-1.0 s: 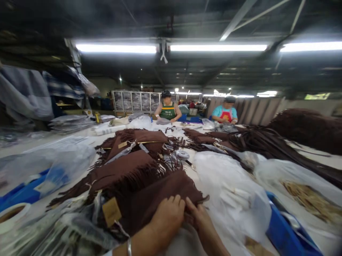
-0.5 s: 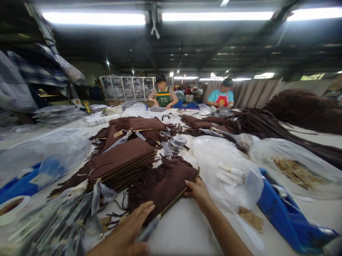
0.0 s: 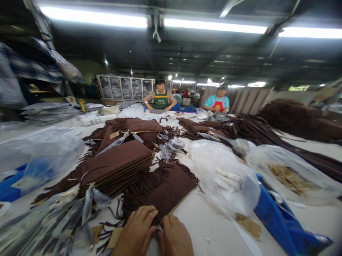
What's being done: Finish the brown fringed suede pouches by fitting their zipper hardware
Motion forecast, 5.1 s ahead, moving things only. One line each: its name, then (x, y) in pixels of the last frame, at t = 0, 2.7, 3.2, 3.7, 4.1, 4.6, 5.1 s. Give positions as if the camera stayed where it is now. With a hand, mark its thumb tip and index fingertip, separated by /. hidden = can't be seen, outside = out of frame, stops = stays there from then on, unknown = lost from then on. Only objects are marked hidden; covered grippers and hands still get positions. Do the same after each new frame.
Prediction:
brown fringed suede pouch: (163, 193) (202, 169) hidden hidden hidden hidden hidden
right hand: (161, 234)/(159, 226) (304, 211)/(287, 203) (309, 226)/(307, 222) (326, 234)/(317, 225) (329, 235)/(326, 231) outside outside

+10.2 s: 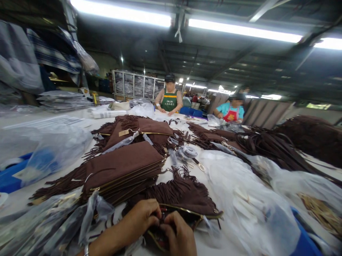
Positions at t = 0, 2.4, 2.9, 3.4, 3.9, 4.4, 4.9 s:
brown fringed suede pouch: (176, 201) (180, 194) (180, 194) (180, 194) (177, 200) (176, 200) (173, 200)
coiled strap wrapped in plastic: (187, 152) (183, 153) (174, 171) (142, 213) (135, 226) stops
left hand: (155, 222)/(160, 221) (205, 160)/(204, 156) (179, 177)/(190, 176) (162, 200)/(164, 203) (166, 214)/(170, 215) (166, 215)/(169, 220) (183, 224)/(182, 222)

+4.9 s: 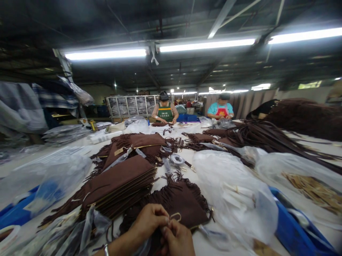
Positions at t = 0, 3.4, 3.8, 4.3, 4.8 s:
brown fringed suede pouch: (172, 206) (172, 214) stops
left hand: (169, 221)/(169, 220) (161, 229)/(166, 231) (161, 233)/(166, 233) (166, 232)/(167, 232) (163, 224)/(167, 226)

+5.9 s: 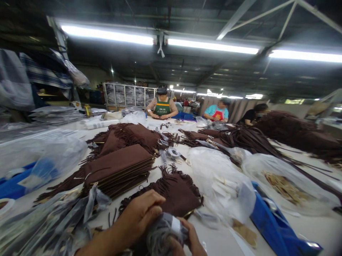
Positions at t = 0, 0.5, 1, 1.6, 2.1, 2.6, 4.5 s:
brown fringed suede pouch: (168, 198) (162, 202) (161, 203) (161, 199) (163, 198) (163, 197) (182, 187)
coiled strap wrapped in plastic: hidden (188, 219) (182, 231) hidden hidden hidden hidden
left hand: (161, 210)/(167, 205) (171, 232)/(170, 222) (166, 212)/(165, 217) (166, 211)/(162, 215) (170, 210)/(172, 204) (179, 206)/(185, 200) (161, 164)/(166, 168)

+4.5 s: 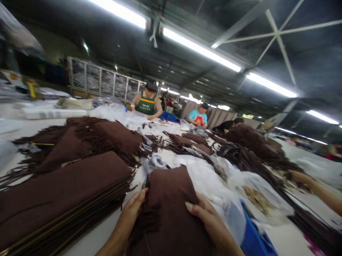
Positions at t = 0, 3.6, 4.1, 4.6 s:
brown fringed suede pouch: (170, 213) (202, 140) stops
right hand: (189, 209)/(184, 192) (175, 202)/(174, 193) (309, 216)/(301, 211) (139, 197)/(129, 183)

